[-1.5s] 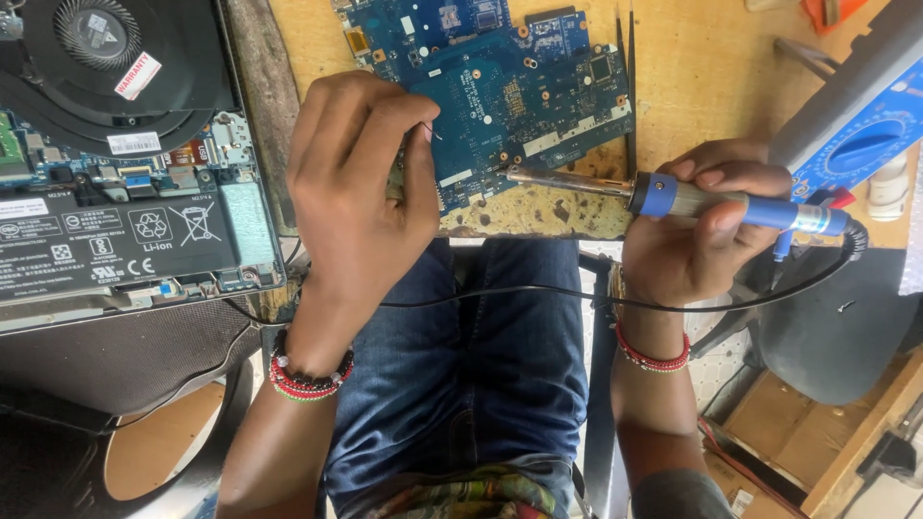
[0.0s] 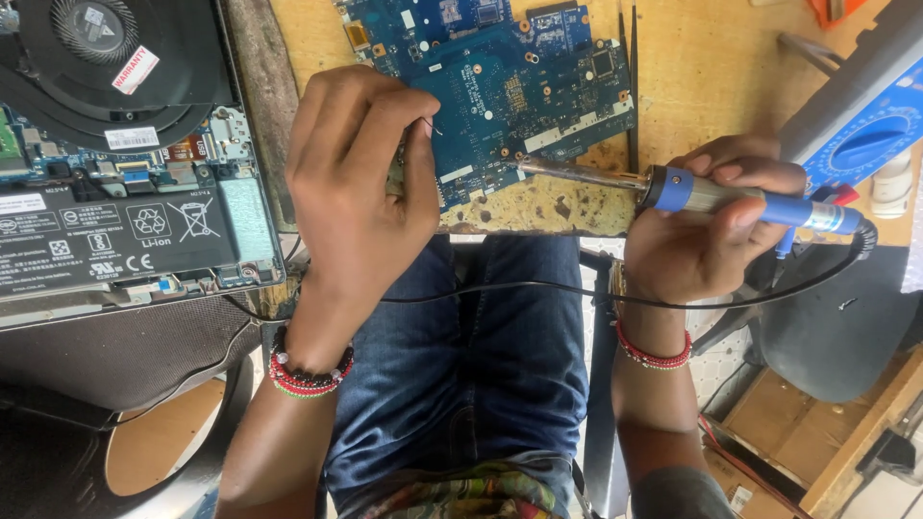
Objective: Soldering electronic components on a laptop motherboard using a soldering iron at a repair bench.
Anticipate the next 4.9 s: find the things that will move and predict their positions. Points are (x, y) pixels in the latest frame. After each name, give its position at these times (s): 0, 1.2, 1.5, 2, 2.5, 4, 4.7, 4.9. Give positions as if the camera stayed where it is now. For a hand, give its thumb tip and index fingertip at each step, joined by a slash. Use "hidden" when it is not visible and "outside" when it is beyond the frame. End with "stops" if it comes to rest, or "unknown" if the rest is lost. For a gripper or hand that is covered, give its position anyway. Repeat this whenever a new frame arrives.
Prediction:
blue and grey soldering iron: (689, 195) (667, 196) (666, 196) (664, 198) (668, 199) (670, 200) (647, 199) (645, 198)
right hand: (751, 203)/(732, 186) (717, 203)/(706, 181) (717, 204)/(703, 183) (714, 208)/(705, 188) (719, 211)/(705, 189) (719, 214)/(709, 191) (680, 218)/(683, 189) (679, 215)/(682, 188)

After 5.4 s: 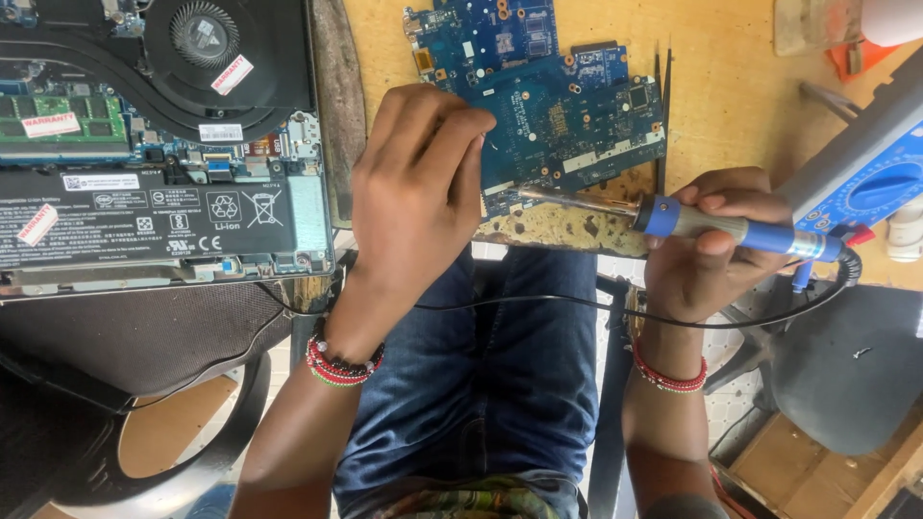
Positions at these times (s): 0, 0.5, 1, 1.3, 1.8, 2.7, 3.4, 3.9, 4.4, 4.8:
blue and grey soldering iron: (678, 219) (713, 220) (709, 219) (708, 221) (707, 223) (678, 221) stops
right hand: (716, 238)/(714, 210) (778, 225)/(747, 216) (772, 226)/(747, 214) (764, 226)/(743, 218) (769, 234)/(744, 220) (716, 242)/(712, 209) stops

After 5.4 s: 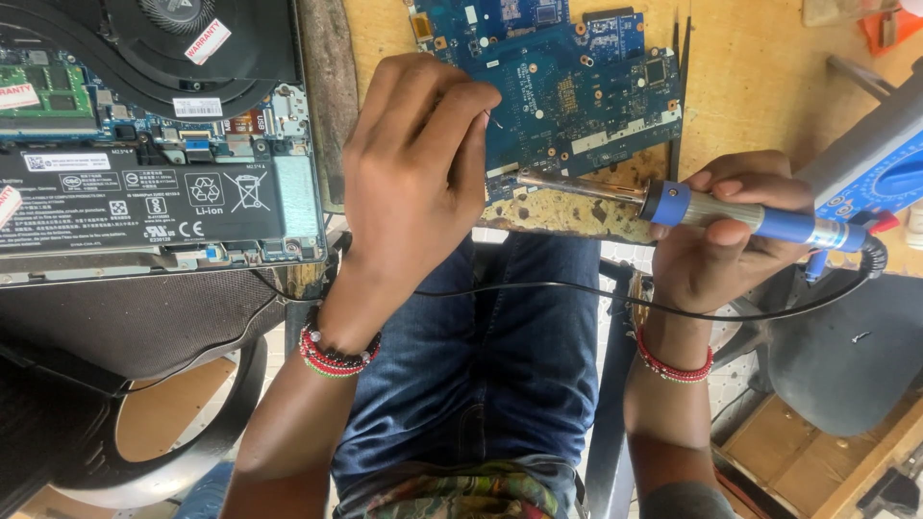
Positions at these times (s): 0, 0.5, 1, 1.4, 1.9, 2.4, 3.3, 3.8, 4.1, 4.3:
blue and grey soldering iron: (688, 206) (687, 206) (693, 204) (691, 203) (689, 205) (691, 205) (715, 201) (747, 185) (761, 177) (759, 173)
right hand: (731, 231)/(730, 195) (729, 231)/(731, 198) (740, 228)/(736, 194) (733, 231)/(734, 194) (732, 225)/(726, 191) (738, 228)/(734, 193) (776, 219)/(755, 193) (805, 209)/(789, 188) (812, 209)/(805, 185) (808, 208)/(804, 181)

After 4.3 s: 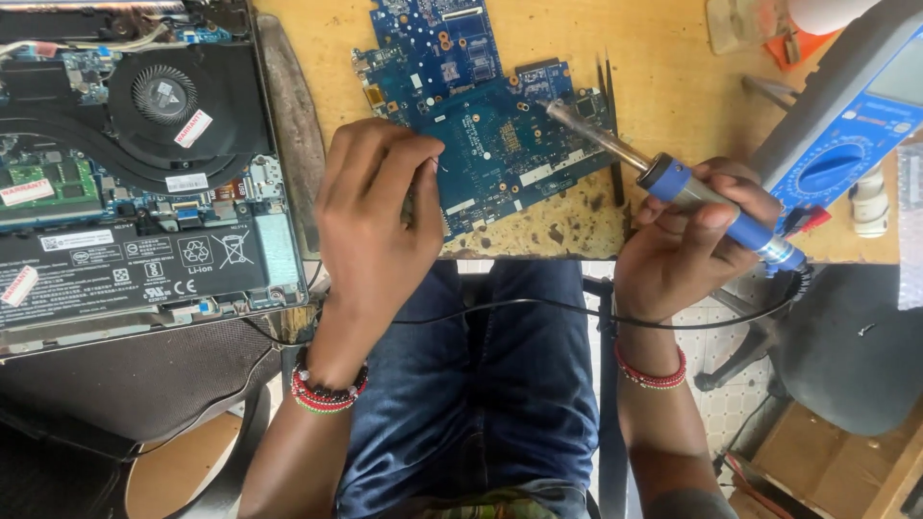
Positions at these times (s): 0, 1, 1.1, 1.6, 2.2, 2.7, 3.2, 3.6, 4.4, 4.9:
blue and grey soldering iron: (679, 187) (662, 184) (643, 190) (595, 194) (591, 199) stops
right hand: (722, 213)/(720, 190) (665, 206)/(688, 196) (641, 211)/(665, 203) (587, 214)/(619, 197) (587, 221)/(615, 202) stops

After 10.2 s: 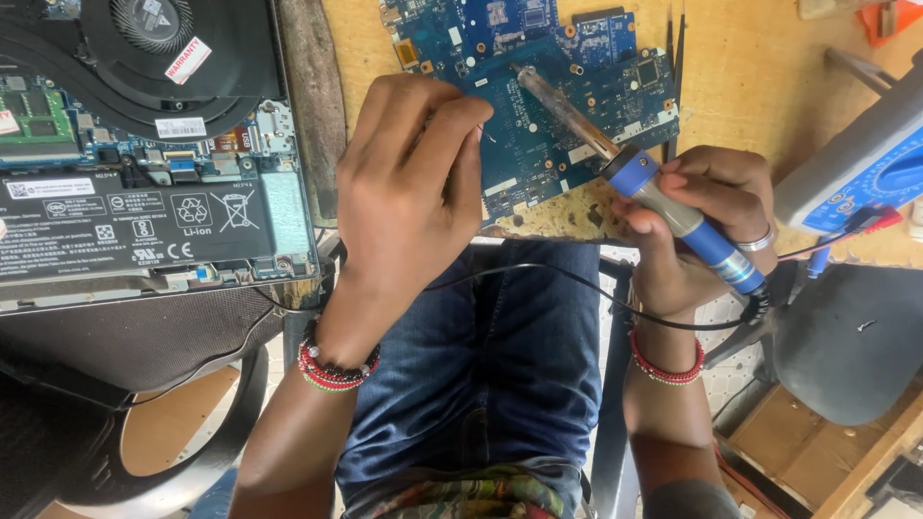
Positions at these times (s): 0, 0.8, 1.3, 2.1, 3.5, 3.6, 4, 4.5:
blue and grey soldering iron: (642, 182) (649, 178) (648, 178) (644, 179) (660, 189) (661, 189) (671, 192) (718, 142)
right hand: (638, 213)/(668, 191) (651, 210)/(681, 186) (649, 208)/(677, 185) (644, 212)/(673, 187) (671, 215)/(689, 197) (673, 216)/(692, 202) (686, 221)/(704, 206) (690, 183)/(755, 177)

